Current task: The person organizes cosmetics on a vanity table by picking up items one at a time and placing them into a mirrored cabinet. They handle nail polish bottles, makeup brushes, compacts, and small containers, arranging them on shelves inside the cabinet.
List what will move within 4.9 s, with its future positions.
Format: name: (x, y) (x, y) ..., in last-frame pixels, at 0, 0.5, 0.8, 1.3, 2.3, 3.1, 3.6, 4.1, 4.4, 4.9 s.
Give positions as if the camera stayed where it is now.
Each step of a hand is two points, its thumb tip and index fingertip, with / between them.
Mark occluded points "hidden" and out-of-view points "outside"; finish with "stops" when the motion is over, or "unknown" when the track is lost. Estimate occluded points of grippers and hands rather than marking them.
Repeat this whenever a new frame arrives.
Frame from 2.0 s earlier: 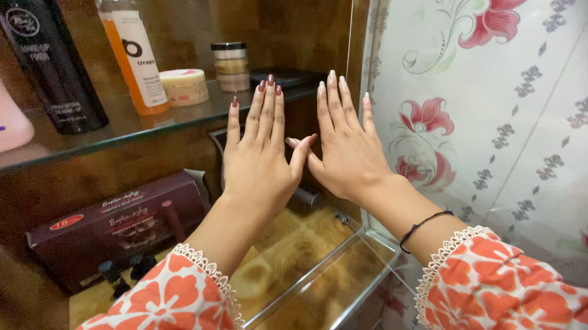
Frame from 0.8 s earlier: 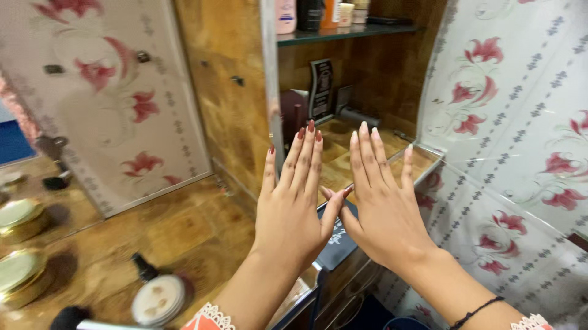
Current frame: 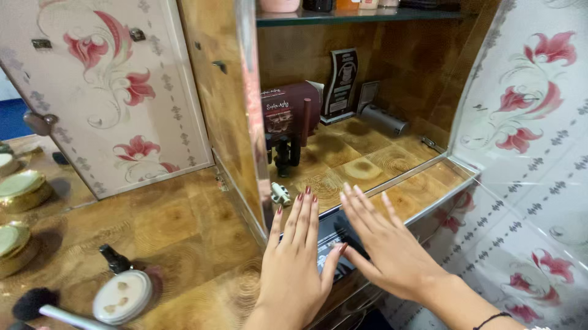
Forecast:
dark flat makeup palette box: (333, 243) (333, 243) (340, 252) (348, 236) (460, 169) outside outside (384, 15) (374, 13) (376, 12)
left hand: (342, 245)/(311, 198) (362, 284)/(325, 222) (336, 272)/(331, 234) (340, 261)/(348, 220) (432, 175)/(459, 147) (463, 33)/outside (397, 26)/outside (375, 42)/(386, 19) (387, 46)/(374, 27) (381, 36)/(373, 38)
right hand: (341, 247)/(344, 193) (377, 273)/(354, 221) (387, 262)/(355, 230) (404, 239)/(367, 220) (510, 209)/(488, 162) (491, 40)/(487, 6) (428, 30)/(420, 11) (407, 38)/(396, 25) (392, 40)/(383, 25) (391, 40)/(377, 28)

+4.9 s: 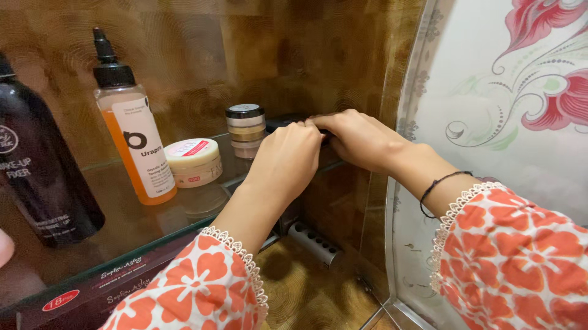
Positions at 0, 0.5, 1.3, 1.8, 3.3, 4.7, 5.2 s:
dark flat makeup palette box: (287, 124) (293, 120) (312, 147) stops
left hand: (316, 136)/(306, 137) (302, 146)/(305, 143) (388, 169)/(328, 97) outside/(353, 268) unknown
right hand: (334, 138)/(308, 122) (328, 150)/(315, 125) (347, 150)/(366, 84) outside/(471, 219) unknown

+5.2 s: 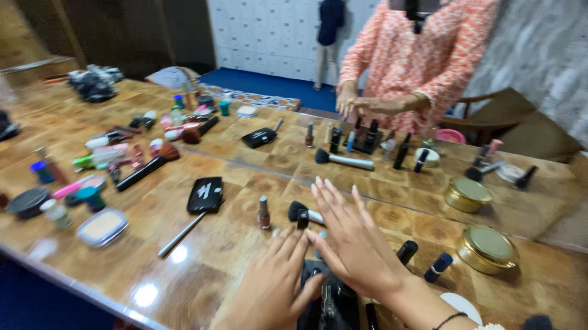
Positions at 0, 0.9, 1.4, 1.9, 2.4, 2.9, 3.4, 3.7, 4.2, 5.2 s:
pink nail polish with black cap: (304, 281) (287, 264) (368, 255) outside outside hidden outside outside outside outside
left hand: (319, 280)/(303, 234) (293, 271)/(292, 257) (368, 272)/(363, 249) outside unknown
right hand: (312, 235)/(317, 186) (303, 305)/(305, 242) (366, 286)/(378, 254) outside outside unknown

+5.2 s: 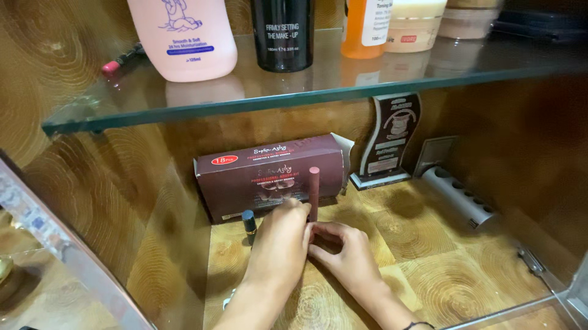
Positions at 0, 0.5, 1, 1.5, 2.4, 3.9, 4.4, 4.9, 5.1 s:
pink nail polish with black cap: (303, 239) (297, 253) stops
left hand: (309, 225)/(306, 217) (375, 269)/(371, 214) outside/(366, 267) outside outside unknown
right hand: (309, 246)/(313, 228) (362, 243)/(378, 212) (387, 319)/(459, 280) outside outside unknown

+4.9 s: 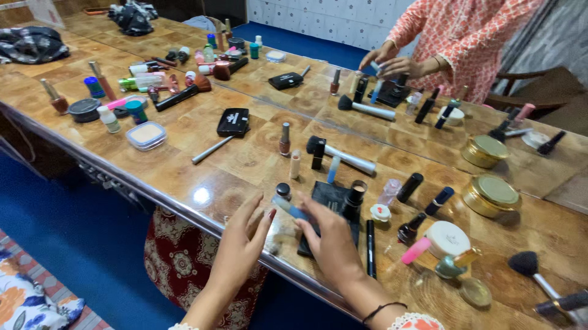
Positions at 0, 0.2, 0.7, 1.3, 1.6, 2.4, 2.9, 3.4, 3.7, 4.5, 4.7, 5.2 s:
small light blue tube: (289, 208) (327, 184) outside outside outside outside outside outside stops
left hand: (273, 217)/(261, 192) (330, 195)/(332, 181) outside outside outside outside outside outside outside outside (409, 325)/(358, 276) (364, 217)/(341, 167)
right hand: (298, 223)/(298, 195) (334, 209)/(336, 181) outside outside outside outside outside outside outside outside/(481, 282) (415, 299)/(435, 229) (364, 206)/(380, 152)

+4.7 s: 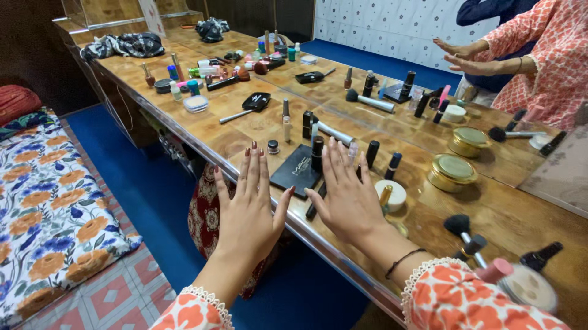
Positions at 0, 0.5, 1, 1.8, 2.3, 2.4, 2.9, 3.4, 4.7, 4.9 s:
black foundation stick with beige top: (317, 153) (317, 153) (325, 140) (341, 118) (506, 178) (576, 207) outside hidden outside outside
left hand: (289, 192)/(260, 152) (304, 150)/(290, 111) (315, 159)/(308, 127) (337, 138)/(347, 124) (486, 201)/(501, 182) (551, 231)/(572, 209) outside unknown
right hand: (308, 190)/(329, 146) (308, 145)/(327, 109) (311, 145)/(317, 134) (326, 124)/(346, 115) (479, 182)/(504, 181) (540, 209)/(575, 212) outside unknown

